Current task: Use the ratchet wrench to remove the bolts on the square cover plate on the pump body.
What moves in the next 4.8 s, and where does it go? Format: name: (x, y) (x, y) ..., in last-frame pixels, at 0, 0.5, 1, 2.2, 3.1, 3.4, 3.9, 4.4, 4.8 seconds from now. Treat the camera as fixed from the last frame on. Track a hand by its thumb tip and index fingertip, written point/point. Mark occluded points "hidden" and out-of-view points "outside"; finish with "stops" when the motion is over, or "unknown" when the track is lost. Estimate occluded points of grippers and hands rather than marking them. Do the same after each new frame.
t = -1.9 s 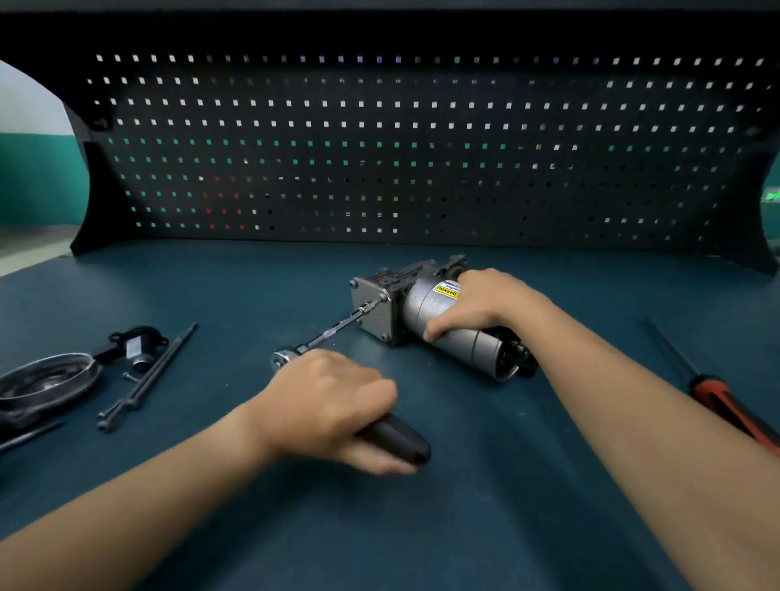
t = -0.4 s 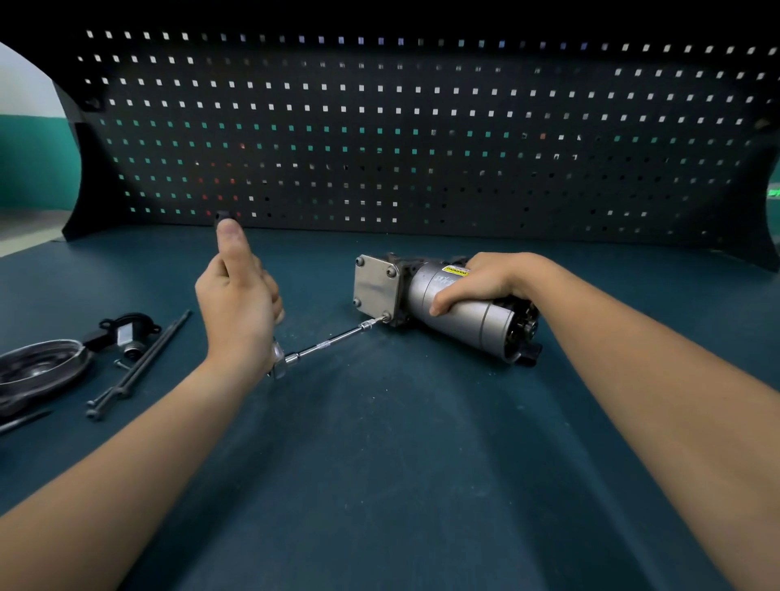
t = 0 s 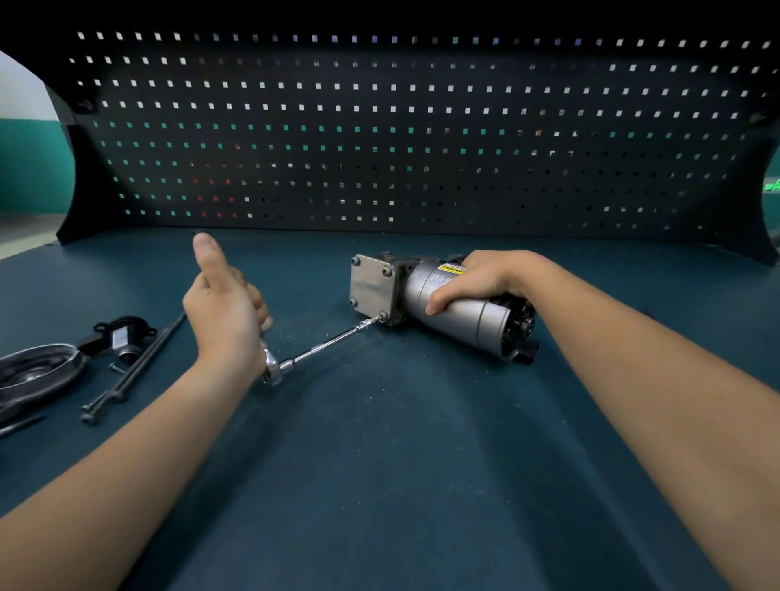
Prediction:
ratchet wrench with extension bar: (271, 367) (282, 322) (273, 321) (376, 340) (282, 330) (292, 335) (290, 332) stops
silver pump body with square cover plate: (441, 302) (440, 302) (441, 302) (455, 295) stops
short cover plate bolt: (383, 317) (381, 317) (383, 318) (401, 306) stops
left hand: (196, 232)/(222, 287) (307, 251)/(289, 297) (277, 223)/(269, 277) (414, 331)/(379, 336) (222, 202)/(245, 256) (244, 218)/(262, 268) (245, 218)/(262, 268) (241, 223)/(258, 272) (231, 221)/(251, 270)
right hand: (424, 312)/(452, 294) (423, 312)/(452, 294) (422, 309)/(452, 294) (431, 296)/(462, 284) (440, 302)/(467, 288) stops

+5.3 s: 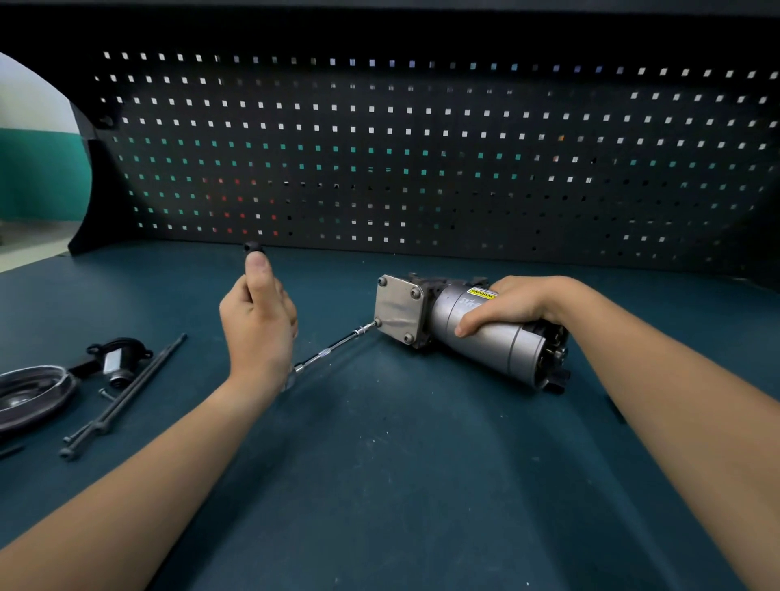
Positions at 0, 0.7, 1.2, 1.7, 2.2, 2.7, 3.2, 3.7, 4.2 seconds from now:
ratchet wrench with extension bar: (291, 370) (300, 342) (302, 321) (294, 347) (298, 369) (125, 421) (149, 489) (208, 506) (220, 515)
silver pump body with square cover plate: (469, 325) (467, 325) (471, 324) (472, 324) (472, 324) (452, 350) (455, 361) stops
short cover plate bolt: (378, 323) (378, 321) (384, 318) (386, 317) (385, 321) (352, 380) hidden hidden hidden
left hand: (254, 252)/(266, 304) (303, 250)/(291, 285) (286, 218)/(280, 267) (285, 236)/(281, 283) (223, 264)/(248, 302) outside/(49, 314) outside/(52, 373) (23, 349)/(120, 404) outside/(131, 423)
right hand: (455, 332)/(477, 318) (457, 334)/(471, 320) (457, 332)/(476, 319) (458, 331)/(477, 314) (458, 335)/(475, 315) (462, 382)/(455, 329) (315, 375)/(309, 413) (326, 376)/(297, 383) (329, 374)/(301, 378)

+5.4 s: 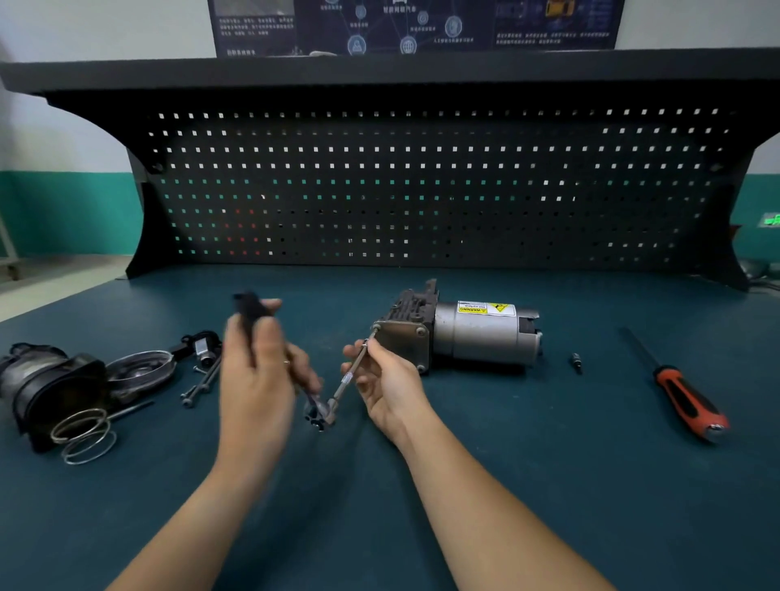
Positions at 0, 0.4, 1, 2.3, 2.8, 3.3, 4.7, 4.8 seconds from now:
ratchet wrench with extension bar: (317, 409) (343, 378) (310, 383) (299, 399) (309, 402) (327, 397) (301, 355) (339, 391)
short cover plate bolt: (377, 325) (377, 326) (376, 326) (376, 328) (376, 328) (377, 327) (374, 310) (374, 308)
left hand: (272, 308)/(286, 305) (369, 372)/(368, 333) (334, 380)/(297, 338) (301, 372)/(321, 393) (304, 378)/(328, 387) (330, 393)/(337, 379) (322, 350)/(326, 340) (325, 371)/(334, 343)
right hand: (364, 342)/(353, 346) (363, 344)/(346, 350) (347, 352)/(342, 359) (343, 357)/(336, 354) (344, 358)/(333, 358) (345, 361)/(334, 363) (334, 337)/(331, 340) (330, 339)/(331, 344)

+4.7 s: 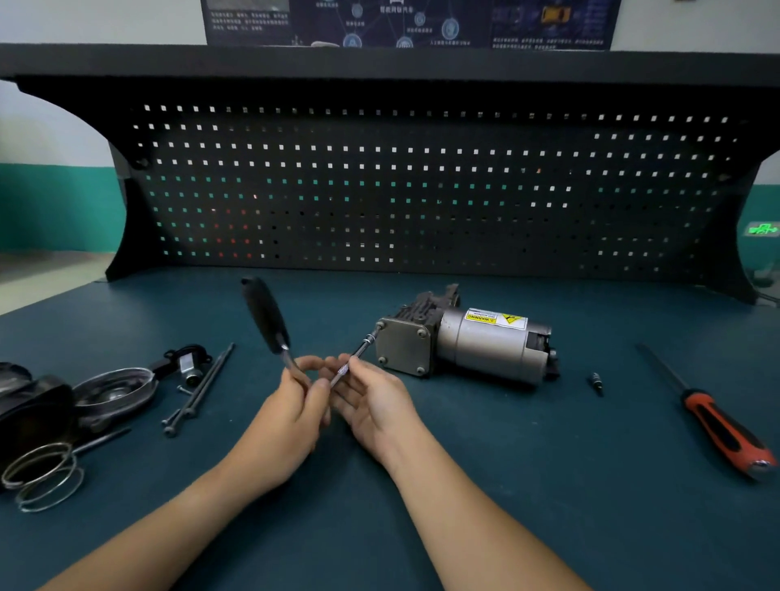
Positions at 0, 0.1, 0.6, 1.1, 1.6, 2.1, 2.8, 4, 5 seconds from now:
ratchet wrench with extension bar: (300, 377) (342, 417) (296, 378) (299, 381) (290, 387) (302, 386) (302, 385) (294, 386) (304, 378)
left hand: (324, 373)/(328, 360) (327, 396)/(337, 364) (315, 378)/(312, 367) (305, 357)/(310, 366) (293, 362)/(319, 375) (301, 363)/(304, 385) (297, 357)/(304, 383) (297, 359)/(295, 359) (319, 378)/(309, 378)
right hand: (336, 356)/(333, 359) (332, 357)/(333, 363) (327, 366)/(325, 367) (325, 367)/(322, 365) (322, 366)/(317, 363) (325, 359)/(320, 360) (329, 361)/(327, 356) (320, 361)/(318, 362) (328, 357)/(325, 357)

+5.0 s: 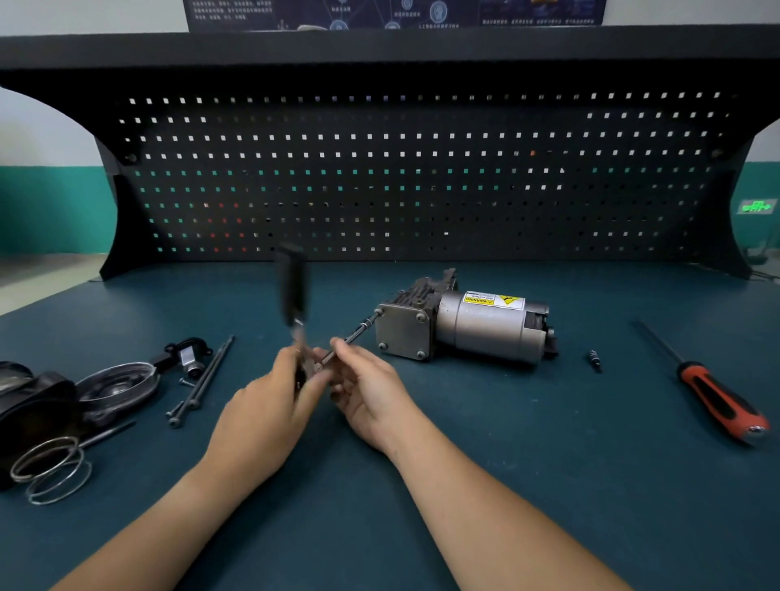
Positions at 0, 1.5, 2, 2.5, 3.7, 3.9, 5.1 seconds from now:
ratchet wrench with extension bar: (306, 364) (299, 375) (303, 375) (307, 370) outside outside (330, 385)
short cover plate bolt: (378, 312) (379, 313) (377, 314) (375, 315) (81, 470) (109, 452) (132, 445)
left hand: (321, 364)/(310, 365) (318, 368)/(313, 364) (324, 368)/(323, 369) (323, 370)/(321, 343) outside outside (351, 371)/(359, 384)
right hand: (329, 344)/(326, 343) (332, 348)/(323, 351) (337, 348)/(329, 349) (366, 321)/(347, 330) (93, 455)/(98, 446) (120, 437)/(122, 429) (385, 332)/(375, 329)

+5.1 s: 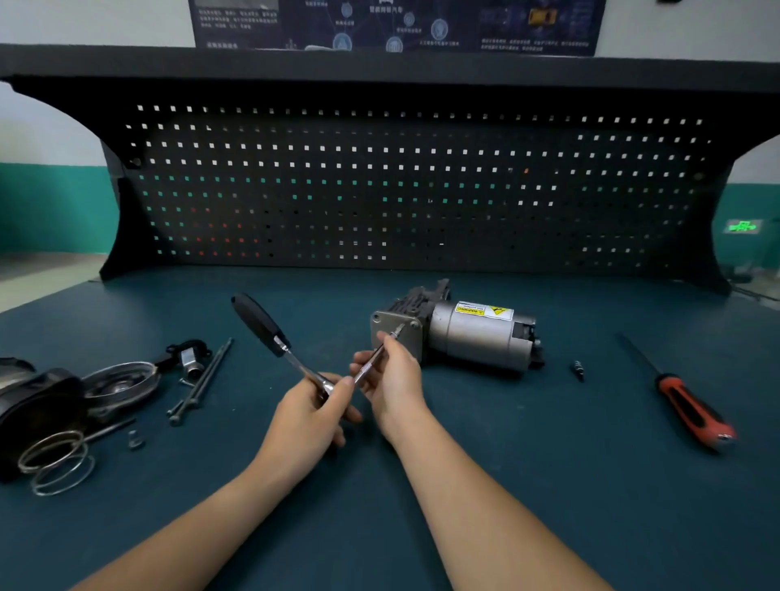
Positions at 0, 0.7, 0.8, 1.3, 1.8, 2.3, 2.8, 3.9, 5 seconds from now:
ratchet wrench with extension bar: (327, 388) (330, 391) (330, 391) (350, 388) (333, 379) (332, 368) (340, 370) (354, 388) (338, 381)
left hand: (348, 375)/(355, 388) (351, 379)/(358, 399) (353, 381)/(359, 400) (362, 402)/(360, 370) (329, 350)/(348, 375) (344, 358)/(351, 378) (361, 365)/(363, 370) (371, 384)/(361, 381) (363, 384)/(359, 377)
right hand: (380, 338)/(371, 336) (389, 339)/(380, 341) (391, 340)/(379, 345) (392, 336)/(379, 341) (377, 343)/(363, 344) (376, 343)/(367, 347) (376, 344)/(370, 348) (377, 349)/(373, 352) (373, 348)/(368, 355)

